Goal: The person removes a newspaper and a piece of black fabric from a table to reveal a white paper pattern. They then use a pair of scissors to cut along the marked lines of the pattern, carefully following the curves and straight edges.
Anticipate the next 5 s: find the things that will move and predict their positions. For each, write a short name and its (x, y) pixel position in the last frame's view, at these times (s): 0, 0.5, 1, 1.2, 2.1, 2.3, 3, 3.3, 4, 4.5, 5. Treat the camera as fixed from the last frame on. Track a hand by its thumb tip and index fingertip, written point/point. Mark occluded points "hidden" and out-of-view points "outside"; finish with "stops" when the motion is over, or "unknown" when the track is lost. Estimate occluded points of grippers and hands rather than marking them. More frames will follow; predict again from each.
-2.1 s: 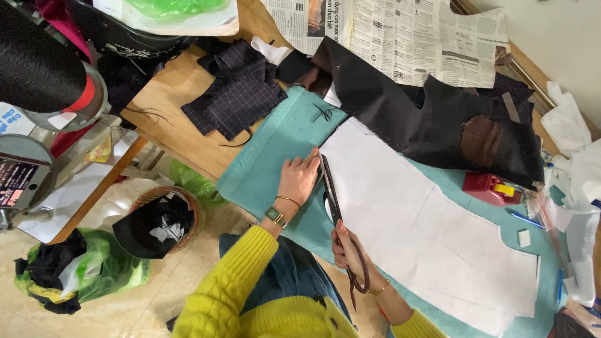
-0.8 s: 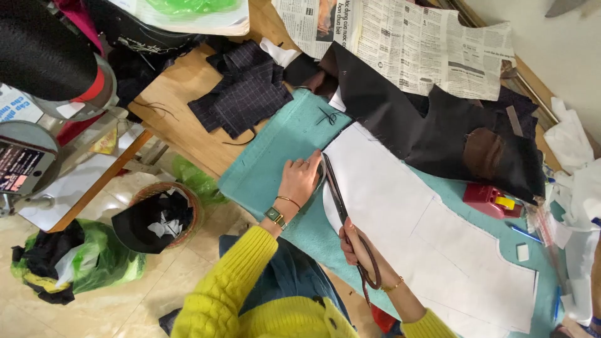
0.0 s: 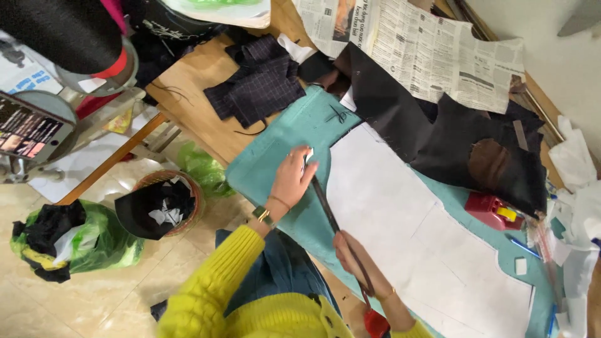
large black tailor's scissors: (333, 223) (340, 247) (311, 238) (306, 238) (383, 323) outside outside outside outside outside outside
bunch of white paper trimmings: (308, 158) (285, 185) (142, 216) (136, 215) (194, 222) (194, 222) hidden hidden hidden hidden hidden
left hand: (317, 166)/(313, 154) (276, 203)/(284, 197) (148, 215)/(144, 214) (153, 211)/(142, 206) (345, 321)/(352, 311) outside outside outside outside stops
right hand: (335, 234)/(336, 252) (342, 256)/(331, 271) (314, 245)/(306, 261) (309, 246)/(300, 260) outside outside outside outside outside outside outside

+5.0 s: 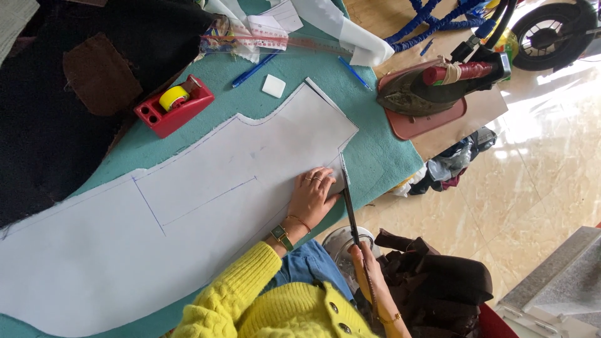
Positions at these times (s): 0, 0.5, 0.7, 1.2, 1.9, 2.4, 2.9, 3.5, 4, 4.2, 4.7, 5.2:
large black tailor's scissors: (354, 230) (355, 231) (356, 230) (351, 217) (351, 214) (351, 211) (351, 210) (359, 222) (386, 191) (434, 147) (465, 66) (450, 65)
left hand: (337, 195)/(333, 184) (338, 198)/(333, 184) (338, 197)/(334, 183) (336, 195)/(332, 181) (334, 194)/(332, 182) (334, 194)/(332, 182) (333, 194)/(332, 182) (338, 194)/(334, 181) (349, 196)/(339, 181) (351, 191)/(342, 176) (400, 149)/(392, 145) (391, 141)/(385, 139)
right hand: (355, 247)/(350, 256) (357, 245)/(355, 261) (358, 243)/(351, 258) (352, 228)/(345, 244) (351, 227)/(352, 244) (351, 221)/(346, 238) (351, 219)/(352, 237) (358, 237)/(352, 247) (379, 206)/(387, 201) (427, 163)/(436, 147) (466, 84)/(479, 57) (464, 77)/(471, 63)

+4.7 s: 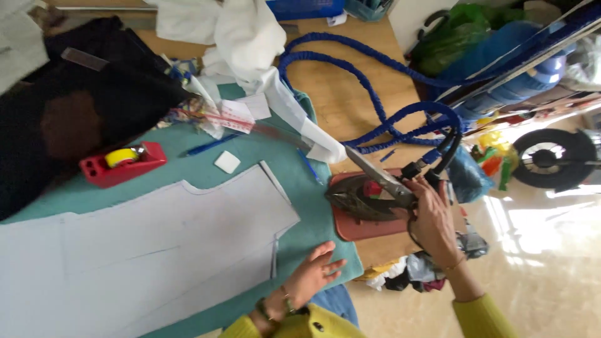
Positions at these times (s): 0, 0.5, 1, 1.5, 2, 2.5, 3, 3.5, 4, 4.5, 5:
large black tailor's scissors: (396, 190) (393, 182) (395, 167) (405, 128) (417, 117) (410, 148) (364, 182) (358, 191) (343, 194) (339, 199) (337, 197)
steam iron with red handle: (376, 199) (375, 199) (383, 190) (392, 156) (395, 149) (396, 154) (392, 161) stops
reddish iron rest pad: (368, 227) (372, 227) (385, 214) (398, 179) (400, 173) (396, 181) stops
straight white paper strip: (274, 181) (274, 181) (274, 181) (274, 181) (277, 184) (279, 186) (243, 152) stops
left hand: (328, 253)/(331, 243) (327, 240)/(330, 234) (335, 232)/(344, 227) (350, 200)/(366, 195) (286, 179)/(276, 166) (282, 168)/(270, 169) (256, 186)/(243, 180) (302, 246)/(292, 235) (306, 245)/(278, 242) stops
right hand: (396, 207)/(409, 185) (405, 197)/(412, 186) (410, 180)/(412, 166) (418, 143)/(420, 124) (421, 143)/(429, 111) (412, 168)/(414, 141) (384, 189)/(365, 182) (365, 194)/(364, 203) (354, 194)/(342, 200) (354, 203)/(338, 205) (348, 202)/(339, 203)

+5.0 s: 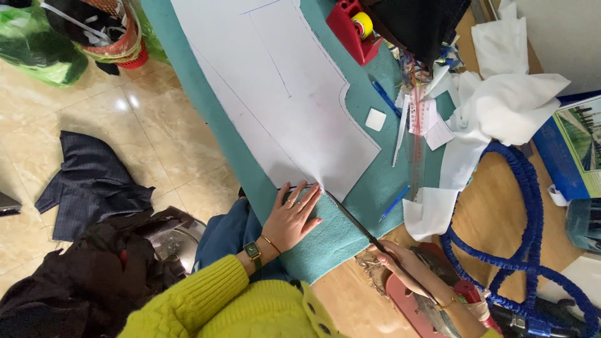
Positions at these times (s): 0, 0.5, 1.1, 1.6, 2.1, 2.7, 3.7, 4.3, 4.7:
large black tailor's scissors: (376, 242) (372, 239) (372, 238) (371, 238) (371, 238) (365, 268) (361, 310) (321, 259) (222, 201)
straight white paper strip: (401, 130) (401, 130) (401, 130) (401, 130) (401, 130) (401, 130) (407, 119) (221, 64) (55, 50)
bent white paper strip: (316, 192) (316, 192) (316, 192) (316, 192) (316, 192) (312, 202) (381, 168) (214, 69) (48, 59)
left hand: (322, 219)/(321, 190) (322, 218)/(320, 190) (322, 218)/(320, 191) (322, 218)/(321, 191) (321, 216)/(319, 192) (311, 201)/(315, 187) (393, 147)/(396, 149) (232, 61)/(230, 56) (80, 61)/(77, 58)
right hand: (377, 255)/(368, 247) (374, 253)/(361, 249) (371, 248)/(377, 258) (372, 247)/(378, 256) (370, 248)/(378, 254) (368, 286)/(367, 290) (361, 327)/(340, 322) (320, 274)/(306, 275) (211, 207)/(220, 220)

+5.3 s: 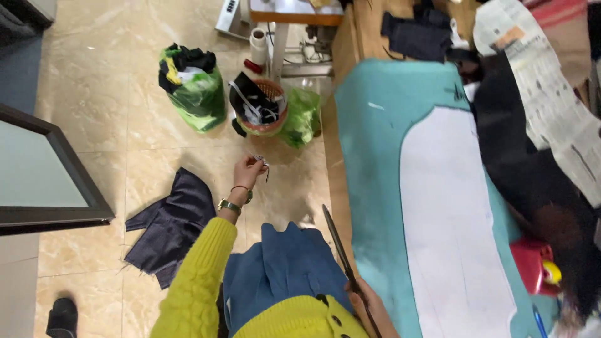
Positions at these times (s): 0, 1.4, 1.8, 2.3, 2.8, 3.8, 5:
large black tailor's scissors: (351, 277) (341, 222) (364, 303) outside outside outside outside
left hand: (262, 160)/(261, 160) (345, 182)/(350, 183) (379, 275)/(386, 278) outside outside outside outside
right hand: (350, 285)/(343, 291) (333, 232)/(323, 231) (357, 311)/(340, 295) outside outside outside outside

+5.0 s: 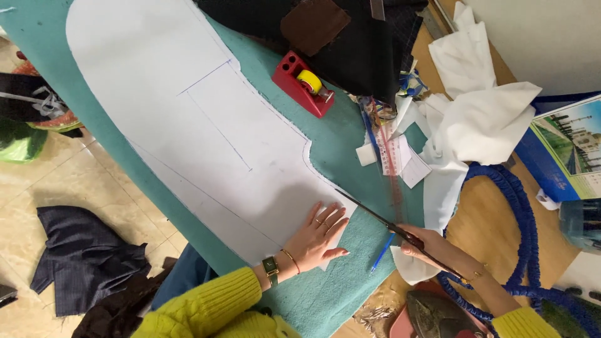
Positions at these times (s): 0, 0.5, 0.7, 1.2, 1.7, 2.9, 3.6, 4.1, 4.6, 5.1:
large black tailor's scissors: (399, 231) (400, 229) (396, 228) (389, 225) (387, 224) (369, 219) (359, 220) (357, 219) (353, 219) (351, 220)
left hand: (349, 254)/(348, 220) (349, 253)/(349, 220) (350, 253)/(351, 218) (350, 253)/(352, 216) (350, 254)/(351, 217) (325, 214)/(322, 195) (308, 192)/(306, 172) (310, 190)/(306, 169) (313, 194)/(313, 172) (332, 215)/(334, 213)
right hand: (401, 246)/(397, 228) (400, 241)/(396, 231) (397, 237)/(394, 235) (392, 219)/(387, 235) (399, 225)/(401, 228) (375, 219)/(380, 231) (362, 234)/(371, 246) (357, 232)/(367, 242) (356, 231)/(360, 243) (357, 235)/(355, 249)

